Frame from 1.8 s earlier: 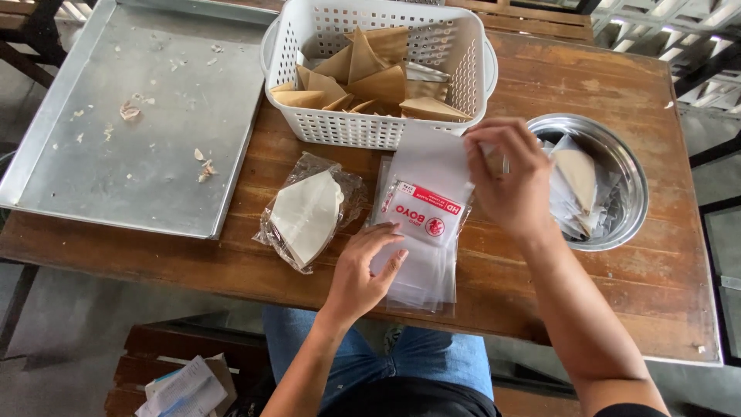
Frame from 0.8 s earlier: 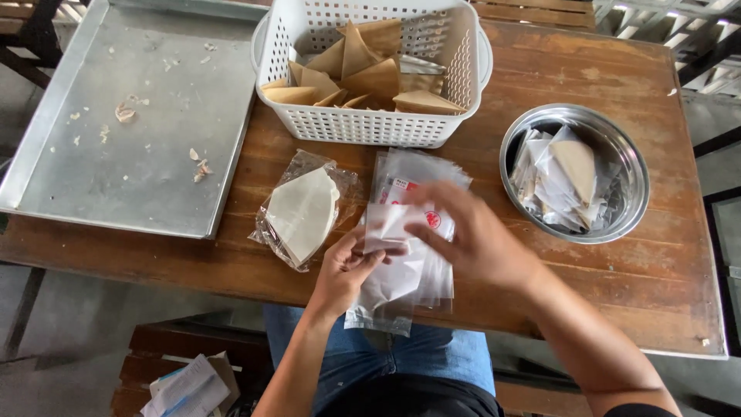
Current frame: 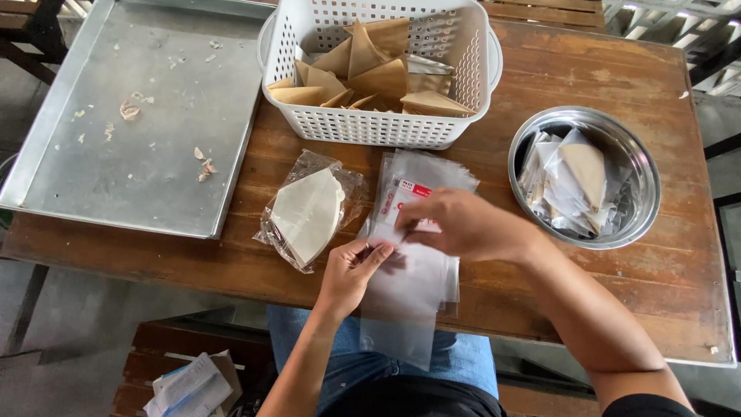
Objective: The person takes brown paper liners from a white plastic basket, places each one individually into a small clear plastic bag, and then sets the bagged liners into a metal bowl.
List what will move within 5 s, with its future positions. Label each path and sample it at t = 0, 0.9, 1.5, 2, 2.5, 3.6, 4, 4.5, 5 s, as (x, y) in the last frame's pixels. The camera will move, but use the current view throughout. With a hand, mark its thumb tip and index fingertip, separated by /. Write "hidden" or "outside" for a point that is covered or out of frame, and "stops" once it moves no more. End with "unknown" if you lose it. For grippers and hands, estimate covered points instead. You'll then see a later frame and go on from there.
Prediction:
small clear plastic bag: (401, 295) (397, 296) (398, 289) (398, 284) (394, 284) (395, 282) stops
brown paper liner: (435, 105) (437, 54) (398, 174) (398, 189) (385, 196) (379, 237) (376, 249) (372, 252) (372, 255)
left hand: (399, 246)/(404, 250) (393, 253)/(398, 246) (399, 245)/(400, 245) (394, 239)/(396, 241) (381, 233)/(392, 234) (379, 238)/(380, 241) (384, 236)/(386, 237) (375, 234)/(379, 232) (373, 230)/(383, 231)
right hand: (406, 243)/(398, 233) (463, 71)/(466, 49) (415, 187)/(410, 168) (413, 202)/(408, 197) (403, 205)/(407, 202) (395, 224)/(387, 218) (397, 241)/(392, 234) (385, 242)/(380, 232) (389, 243)/(382, 239)

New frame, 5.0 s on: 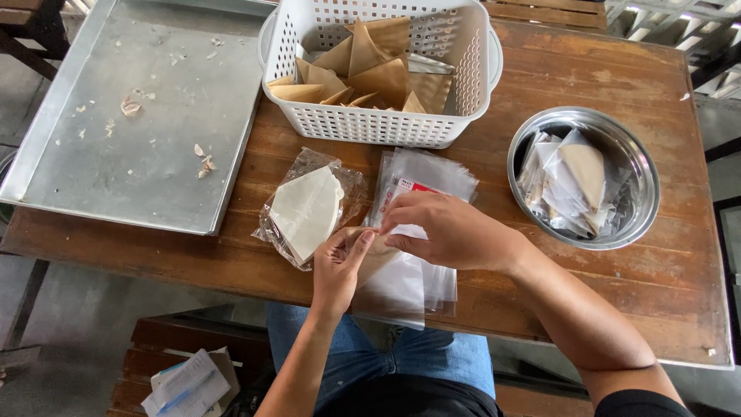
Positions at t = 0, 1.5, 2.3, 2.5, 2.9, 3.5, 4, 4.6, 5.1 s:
small clear plastic bag: (389, 277) (408, 206) (415, 210) (424, 199) (404, 237) (374, 227) (375, 229) (379, 221) (387, 245)
brown paper liner: (370, 254) (399, 230) (409, 241) (410, 244) (401, 274) (380, 261) (382, 261) (394, 248) (391, 250)
left hand: (372, 229)/(382, 230) (379, 239)/(380, 233) (379, 242)/(382, 240) (381, 241)/(384, 239) (401, 257)/(400, 253) (363, 232)/(365, 230) (365, 235)/(365, 229) (352, 231)/(357, 224) (350, 233)/(359, 234)
right hand: (387, 242)/(380, 238) (433, 180)/(426, 177) (449, 198)/(434, 200) (460, 171)/(476, 190) (411, 191)/(451, 211) (392, 228)/(391, 222) (368, 228)/(365, 222) (385, 213)/(379, 211) (410, 209)/(384, 215)

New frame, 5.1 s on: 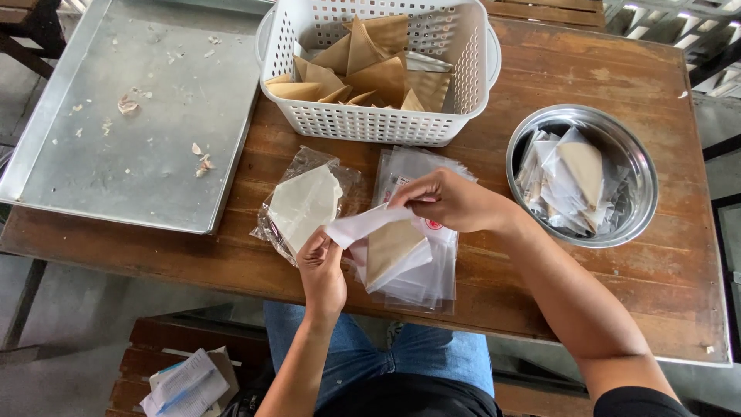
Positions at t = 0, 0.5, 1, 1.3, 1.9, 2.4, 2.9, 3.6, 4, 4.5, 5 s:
small clear plastic bag: (386, 243) (385, 243) (384, 232) (381, 231) (498, 122) (587, 173) (578, 169) (584, 174) stops
brown paper liner: (390, 248) (389, 245) (390, 232) (386, 232) (501, 138) (589, 182) stops
small clear plastic bag: hidden hidden hidden hidden hidden hidden hidden hidden (403, 263) (410, 235) (407, 247)
left hand: (349, 232)/(358, 233) (338, 232)/(347, 232) (369, 233)/(364, 220) (366, 234)/(358, 220) (379, 240)/(380, 229) (379, 240)/(382, 232) (378, 239)/(381, 232) (364, 228)/(372, 222) (361, 227)/(371, 223) (384, 245)/(367, 208) (385, 252)/(388, 252)
right hand: (408, 207)/(382, 213) (419, 205)/(390, 219) (415, 185)/(401, 191) (396, 223)/(389, 208) (513, 125)/(513, 110) (622, 167)/(661, 132) (566, 185)/(576, 165) (394, 279)/(394, 254) (402, 261)/(403, 256) (451, 207)/(437, 210) (421, 202)/(424, 193)

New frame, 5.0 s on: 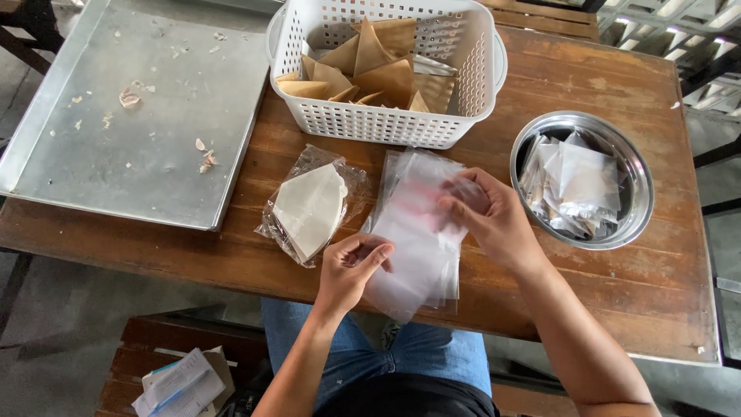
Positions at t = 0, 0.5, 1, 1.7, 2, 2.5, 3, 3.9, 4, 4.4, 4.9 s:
small clear plastic bag: (415, 246) (414, 249) (400, 282) (396, 284) (396, 282) (397, 276) (395, 273) (397, 277) stops
brown paper liner: (387, 81) (387, 81) (387, 81) (390, 64) (420, 94) (405, 220) (422, 187) (421, 206) (420, 205) (401, 234) (395, 246)
left hand: (391, 251)/(393, 251) (403, 250)/(403, 250) (403, 247)/(405, 253) (398, 252)/(401, 245) (397, 250)/(401, 241) (394, 248)/(395, 245) (394, 242)/(397, 236) stops
right hand: (431, 201)/(433, 193) (431, 215)/(431, 213) (407, 232)/(407, 220) (419, 52)/(411, 46) (453, 79)/(454, 71) (412, 211)/(411, 192) (442, 186)/(434, 185) (438, 209)/(437, 191) (439, 207)/(437, 193) (415, 233)/(411, 221) (414, 231)/(410, 229)

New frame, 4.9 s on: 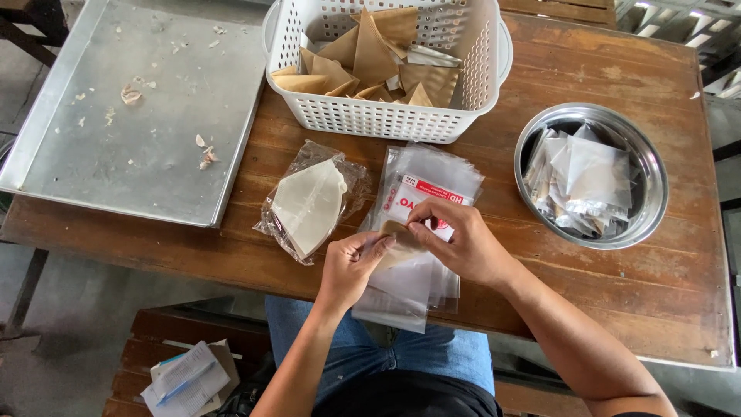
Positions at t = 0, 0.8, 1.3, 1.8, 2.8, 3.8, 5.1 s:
small clear plastic bag: (394, 281) (395, 279) (395, 275) (396, 274) (460, 201) (428, 202) (393, 246)
brown paper liner: (394, 244) (390, 247) (386, 258) (388, 259) (459, 218) (420, 243) (393, 266)
left hand: (397, 238)/(400, 237) (379, 237)/(383, 248) (370, 229)/(390, 233) (375, 232)/(393, 244) (384, 247)/(398, 233) (399, 249)/(402, 239) (387, 242)/(387, 235)
right hand: (412, 230)/(409, 227) (407, 237)/(400, 221) (397, 243)/(393, 237) (409, 233)/(406, 212) (502, 177)/(501, 168) (447, 156)/(437, 143) (397, 234)/(391, 224)

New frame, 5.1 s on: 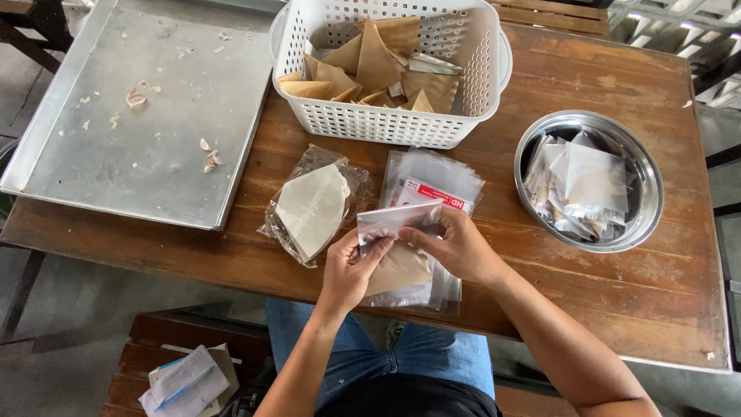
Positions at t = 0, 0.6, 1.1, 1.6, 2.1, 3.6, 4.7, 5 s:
small clear plastic bag: (396, 249) (396, 252) (399, 247) (403, 248) (400, 245) (388, 214) (394, 221) (415, 216)
brown paper liner: (397, 268) (399, 268) (402, 260) (404, 261) (400, 262) (397, 214) (396, 217) (418, 211)
left hand: (390, 244)/(391, 237) (391, 242)/(390, 230) (386, 236)/(387, 227) (386, 241)/(389, 225) (378, 239)/(385, 224) (380, 234)/(382, 217) (366, 228)/(375, 229) (361, 226)/(379, 228)
right hand: (401, 237)/(394, 227) (401, 234)/(398, 221) (398, 234)/(406, 225) (405, 240)/(401, 220) (416, 235)/(404, 230) (415, 231)/(425, 177) (412, 226)/(411, 218) (429, 213)/(428, 202)

